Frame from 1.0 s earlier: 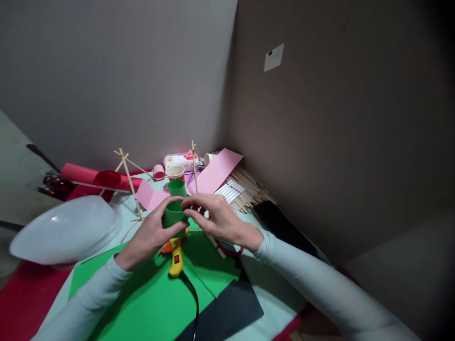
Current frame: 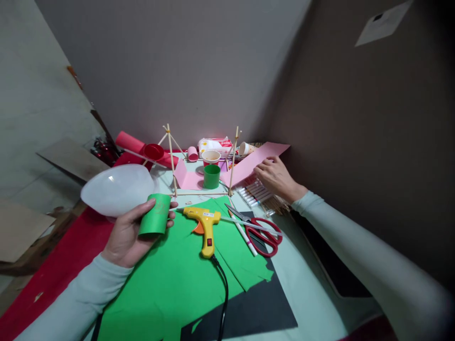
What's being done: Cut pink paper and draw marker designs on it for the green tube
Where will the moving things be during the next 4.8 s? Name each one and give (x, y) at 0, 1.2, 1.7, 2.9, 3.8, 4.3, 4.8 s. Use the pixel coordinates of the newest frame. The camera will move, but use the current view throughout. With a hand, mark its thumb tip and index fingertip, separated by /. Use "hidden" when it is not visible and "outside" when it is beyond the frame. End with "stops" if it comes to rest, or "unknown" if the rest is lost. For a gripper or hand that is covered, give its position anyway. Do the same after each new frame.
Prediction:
green paper tube: (155, 216) (158, 219) (163, 223) (170, 221) (180, 233) (188, 271) (191, 263)
small creased pink paper piece: (188, 177) (179, 142) (218, 212) (198, 243) (213, 233) (214, 262) (212, 259)
left hand: (156, 205)/(167, 199) (162, 202)/(170, 201) (164, 210)/(165, 195) (188, 236)/(175, 227) (181, 246)/(193, 263) (185, 271)/(200, 293) (173, 252)/(177, 232)
right hand: (257, 173)/(256, 178) (188, 121)/(186, 132) (220, 216)/(217, 189) (211, 236)/(211, 230) (214, 229)/(215, 223) (215, 249)/(219, 244) (214, 260)/(220, 256)

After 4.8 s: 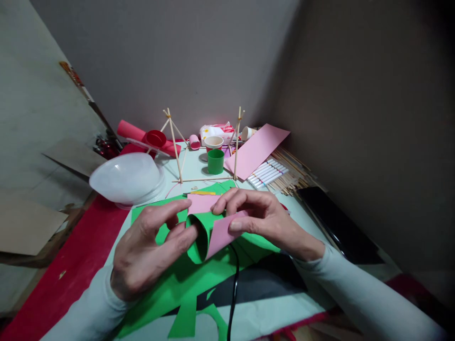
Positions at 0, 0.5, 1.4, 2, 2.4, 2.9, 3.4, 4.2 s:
green paper tube: (203, 234) (191, 223) (205, 214) hidden hidden hidden (171, 190) hidden
small creased pink paper piece: (223, 232) (212, 224) (208, 223) (202, 219) (203, 219) (201, 218) (200, 199) (206, 196)
left hand: (184, 228)/(187, 207) (182, 223)/(209, 219) (195, 213)/(200, 218) (200, 218)/(205, 229) (198, 216)/(203, 227) (199, 214)/(203, 228) (179, 204)/(181, 214) (183, 197)/(183, 193)
right hand: (226, 227)/(232, 225) (217, 222)/(224, 222) (220, 217)/(223, 191) (205, 226)/(208, 222) (207, 227)/(207, 224) (209, 237)/(202, 231) (224, 197)/(222, 197) (212, 217)/(219, 200)

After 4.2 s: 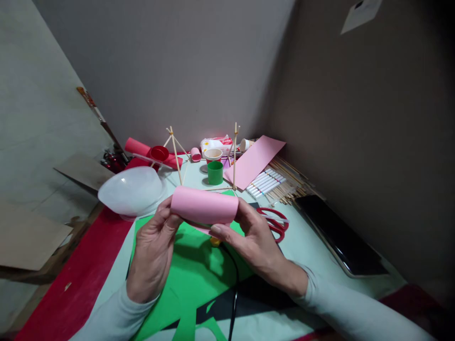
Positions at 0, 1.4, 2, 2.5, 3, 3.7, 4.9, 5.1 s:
green paper tube: hidden (201, 215) hidden hidden hidden hidden (198, 191) (198, 195)
small creased pink paper piece: (204, 207) (198, 215) (201, 216) (204, 218) (204, 215) (197, 207) (194, 194) (193, 196)
left hand: (182, 208)/(183, 204) (193, 209)/(190, 219) (194, 212)/(192, 201) (197, 217)/(198, 218) (197, 215)/(185, 215) (192, 220)/(181, 223) (193, 222)/(186, 221) (194, 221)/(185, 224)
right hand: (209, 227)/(216, 210) (212, 223)/(207, 209) (214, 219)/(209, 215) (216, 218)/(211, 217) (218, 223)/(207, 225) (211, 221)/(189, 222) (166, 207)/(182, 204) (169, 205)/(182, 206)

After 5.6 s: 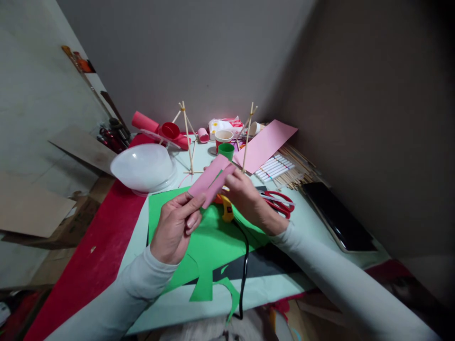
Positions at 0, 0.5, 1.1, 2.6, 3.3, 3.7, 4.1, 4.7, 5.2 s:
green paper tube: hidden hidden hidden (235, 197) (242, 188) hidden hidden hidden hidden
small creased pink paper piece: (212, 181) (221, 197) (222, 194) (233, 197) (227, 192) (226, 193) (226, 192) (223, 197) (223, 195)
left hand: (214, 196)/(201, 205) (217, 203)/(219, 203) (217, 202)/(223, 203) (219, 200)/(208, 199) (222, 197)/(210, 202) (223, 198)/(212, 203) (224, 199)/(212, 202) (221, 200)/(209, 202) (219, 200)/(206, 201)
right hand: (222, 175)/(211, 163) (230, 209)/(219, 187) (234, 208)/(226, 191) (232, 213)/(218, 181) (240, 198)/(239, 179) (239, 195)/(236, 196) (240, 193)/(240, 197) (236, 196)/(232, 194) (238, 195)/(232, 196)

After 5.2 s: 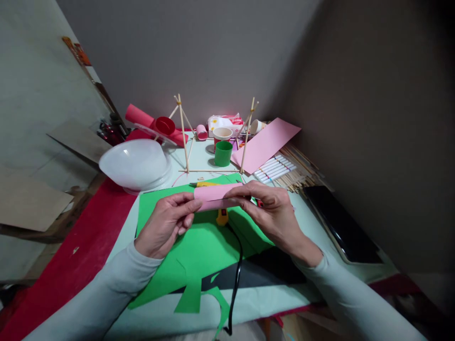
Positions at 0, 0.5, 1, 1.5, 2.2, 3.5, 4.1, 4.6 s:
small creased pink paper piece: (215, 197) (198, 192) (175, 192) (179, 196) (174, 184) (178, 178) (179, 180) (173, 178)
left hand: (210, 203)/(197, 203) (198, 196)/(191, 186) (181, 201)/(176, 185) (184, 200)/(186, 186) (178, 184)/(185, 170) (186, 182)/(180, 160) (191, 184)/(178, 163) (186, 181)/(173, 166)
right hand: (232, 199)/(225, 199) (205, 183)/(198, 189) (178, 176)/(171, 188) (174, 180)/(167, 193) (173, 147)/(160, 133) (192, 257)/(183, 231) (264, 161)/(264, 160) (285, 130)/(288, 122)

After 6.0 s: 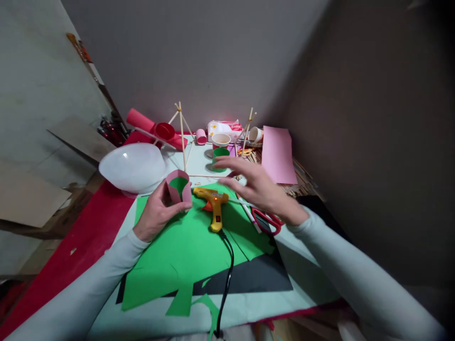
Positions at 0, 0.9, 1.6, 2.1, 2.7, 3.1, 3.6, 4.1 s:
green paper tube: (178, 187) (195, 189) (263, 164) (175, 188) (173, 190) (166, 186) (175, 194) (182, 204)
small creased pink paper piece: (178, 190) (177, 185) (197, 171) (193, 169) stops
pink paper tube: (201, 136) (201, 136) (201, 136) (201, 136) (196, 133) (211, 132) (214, 190) (212, 198)
left hand: (194, 202)/(183, 178) (192, 195)/(190, 184) (196, 150)/(197, 136) (182, 195)/(185, 176) (178, 192)/(181, 176) (169, 188)/(173, 174) (176, 196)/(181, 175) (181, 209)/(193, 189)
right hand: (219, 180)/(212, 169) (202, 194)/(202, 196) (274, 164)/(275, 168) (177, 165)/(174, 164) (195, 136)/(195, 129) (223, 133)/(217, 131) (231, 194)/(221, 188) (223, 208)/(217, 189)

